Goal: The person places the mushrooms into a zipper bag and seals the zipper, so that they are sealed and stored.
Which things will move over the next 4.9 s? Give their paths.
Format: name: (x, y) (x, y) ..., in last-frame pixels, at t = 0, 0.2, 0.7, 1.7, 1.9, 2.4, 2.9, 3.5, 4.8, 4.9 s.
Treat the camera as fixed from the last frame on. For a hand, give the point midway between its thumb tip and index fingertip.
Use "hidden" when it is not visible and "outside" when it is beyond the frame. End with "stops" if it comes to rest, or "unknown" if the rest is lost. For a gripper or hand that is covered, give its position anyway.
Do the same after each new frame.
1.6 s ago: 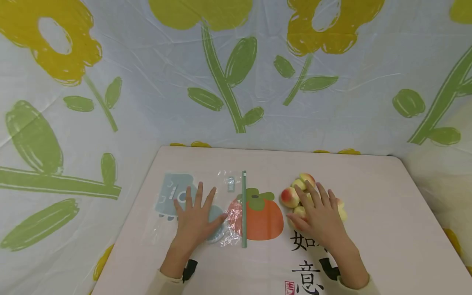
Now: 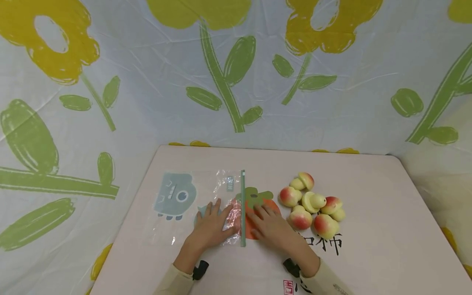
left hand: (236, 217) (236, 217) (240, 215) (232, 210) (230, 208) (215, 201) (203, 195) (209, 201) (212, 205) (214, 205)

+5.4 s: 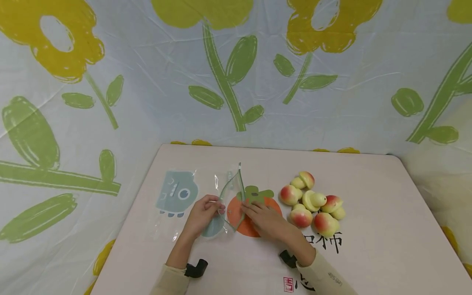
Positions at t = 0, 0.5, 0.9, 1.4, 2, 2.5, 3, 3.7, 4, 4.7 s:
red-capped yellow mushroom: (333, 206) (333, 206) (333, 206) (333, 206) (333, 206) (333, 206) (333, 206) (335, 203) (338, 201) (338, 197)
right hand: (247, 216) (257, 210) (280, 204) (310, 197) (340, 193) (343, 201) (341, 203) (343, 202) (346, 200) (347, 196)

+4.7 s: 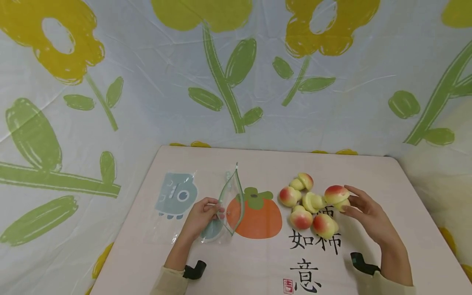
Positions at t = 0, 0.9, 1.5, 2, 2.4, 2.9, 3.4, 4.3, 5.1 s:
red-capped yellow mushroom: (337, 197) (309, 183) (268, 176) (247, 184) (239, 195) (235, 200) (230, 198) (225, 203) (223, 201)
right hand: (346, 197) (318, 184) (276, 176) (253, 183) (243, 193) (240, 198) (237, 198) (234, 201) (242, 198)

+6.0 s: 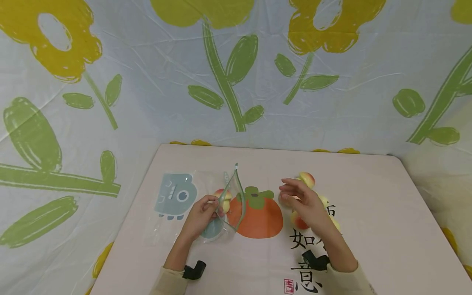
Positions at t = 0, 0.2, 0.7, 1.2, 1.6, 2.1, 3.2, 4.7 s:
red-capped yellow mushroom: (323, 202) (323, 202) (323, 202) (323, 202) (316, 203) (317, 202) (316, 195) (267, 192)
right hand: (285, 190) (297, 189) (321, 186) (328, 190) (324, 196) (324, 198) (327, 192) (275, 188)

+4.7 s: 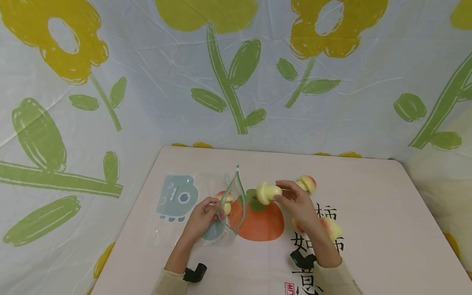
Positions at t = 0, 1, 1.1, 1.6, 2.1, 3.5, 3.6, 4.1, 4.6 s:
red-capped yellow mushroom: (268, 193) (241, 200) (238, 201) (233, 205) (230, 203) stops
right hand: (276, 191) (247, 197) (246, 198) (240, 202) (239, 204) (238, 205) (239, 204) (251, 201) (276, 201)

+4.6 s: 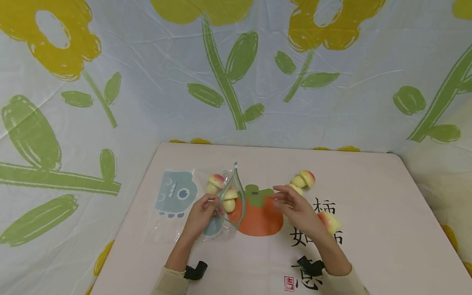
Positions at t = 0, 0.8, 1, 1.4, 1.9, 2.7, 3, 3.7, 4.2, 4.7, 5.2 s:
red-capped yellow mushroom: (329, 222) (329, 222) (329, 222) (329, 222) (329, 222) (326, 224) (327, 224) (328, 206) (316, 195) (286, 184) (260, 181)
right hand: (275, 197) (327, 200) (333, 203) (341, 209) (335, 217) (333, 221) (334, 222) (337, 207) (325, 195) (295, 184) (267, 181)

